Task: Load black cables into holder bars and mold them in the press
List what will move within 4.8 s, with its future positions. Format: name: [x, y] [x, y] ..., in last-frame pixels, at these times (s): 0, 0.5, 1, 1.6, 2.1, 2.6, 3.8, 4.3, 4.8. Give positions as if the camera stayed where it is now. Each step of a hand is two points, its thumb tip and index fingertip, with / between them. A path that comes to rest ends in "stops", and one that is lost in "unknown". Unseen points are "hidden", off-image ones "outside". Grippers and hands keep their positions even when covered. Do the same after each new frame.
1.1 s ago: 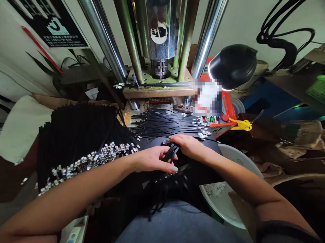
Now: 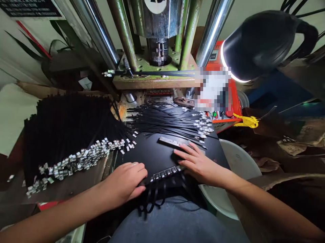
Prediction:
slotted metal holder bar: [164, 174] [160, 96] [161, 98] [162, 100] [162, 100] hidden hidden hidden hidden
slotted metal holder bar: [180, 144] [180, 144] [180, 144] [180, 144] [180, 144] [180, 144] [180, 144] [180, 144] [158, 178]
bunch of black cables: [160, 192] [165, 127] [163, 129] stops
bunch of black cables: hidden hidden hidden hidden hidden hidden [121, 136] [151, 140] [200, 204]
left hand: [138, 187]/[141, 182] [145, 95]/[146, 89] [152, 97]/[155, 91] [144, 142]/[154, 130] unknown
right hand: [188, 170]/[180, 165] [175, 88]/[170, 85] [167, 96]/[165, 92] [192, 158]/[181, 162] [201, 180]/[198, 180] [201, 198]/[197, 199] [140, 148]/[141, 147] [187, 144]/[185, 146] [177, 175]/[176, 175]

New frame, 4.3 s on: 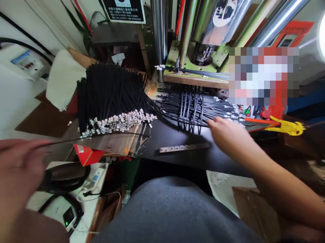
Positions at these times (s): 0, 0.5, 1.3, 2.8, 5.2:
bunch of black cables: [178, 119] [227, 179] [206, 175] [200, 174] [205, 163]
right hand: [216, 128]/[212, 131] [205, 151]/[203, 151] [197, 154]/[195, 157] [203, 153]/[191, 152] unknown

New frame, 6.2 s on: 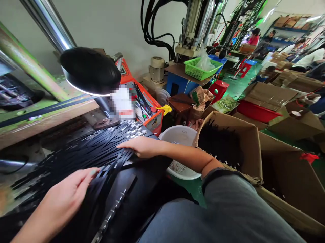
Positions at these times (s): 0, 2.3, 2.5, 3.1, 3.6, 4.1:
slotted metal holder bar: [111, 164] [131, 168] [131, 168] [131, 168] [126, 173] [106, 220]
right hand: [128, 155]/[111, 156] [139, 191]/[132, 207] unknown

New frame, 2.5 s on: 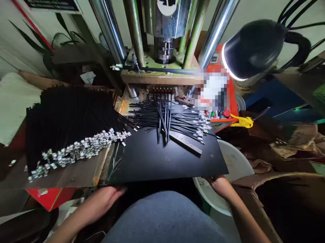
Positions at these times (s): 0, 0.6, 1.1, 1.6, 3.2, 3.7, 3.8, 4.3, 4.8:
slotted metal holder bar: [184, 142] [184, 142] [180, 143] [161, 159] [158, 164] [165, 162] [166, 160] [164, 157] [167, 159]
bunch of black cables: hidden hidden hidden [124, 123] [201, 194] [188, 187] [187, 185] [191, 182] [194, 184]

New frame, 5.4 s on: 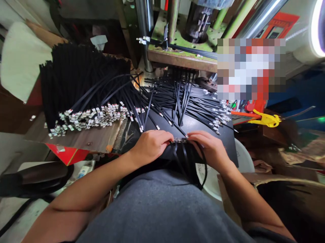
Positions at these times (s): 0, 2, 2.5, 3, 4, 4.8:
slotted metal holder bar: [181, 140] [178, 140] [175, 139] [175, 139] [175, 139] [187, 68]
slotted metal holder bar: [184, 78] [184, 78] [184, 78] [184, 71] [208, 133] [208, 133]
bunch of black cables: [182, 103] [182, 103] [182, 103] [174, 104] [205, 116] hidden
bunch of black cables: [193, 165] [181, 161] [177, 157] [177, 157] [177, 157] [183, 101]
left hand: [167, 141]/[172, 143] [160, 141]/[164, 140] [163, 124]/[176, 115] [171, 62]/[168, 61] [194, 129]/[196, 122] unknown

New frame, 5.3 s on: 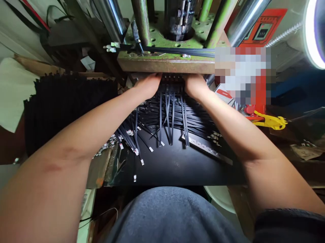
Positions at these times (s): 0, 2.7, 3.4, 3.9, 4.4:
slotted metal holder bar: [207, 148] [209, 149] [173, 174] [173, 174] [186, 173]
bunch of black cables: hidden hidden [141, 131] [162, 142] hidden
left hand: [160, 81]/[165, 74] [132, 194]/[130, 194] [124, 179]/[126, 168] unknown
right hand: [185, 80]/[180, 77] [218, 138]/[217, 131] [146, 154]/[159, 138] [194, 154]/[192, 157] unknown

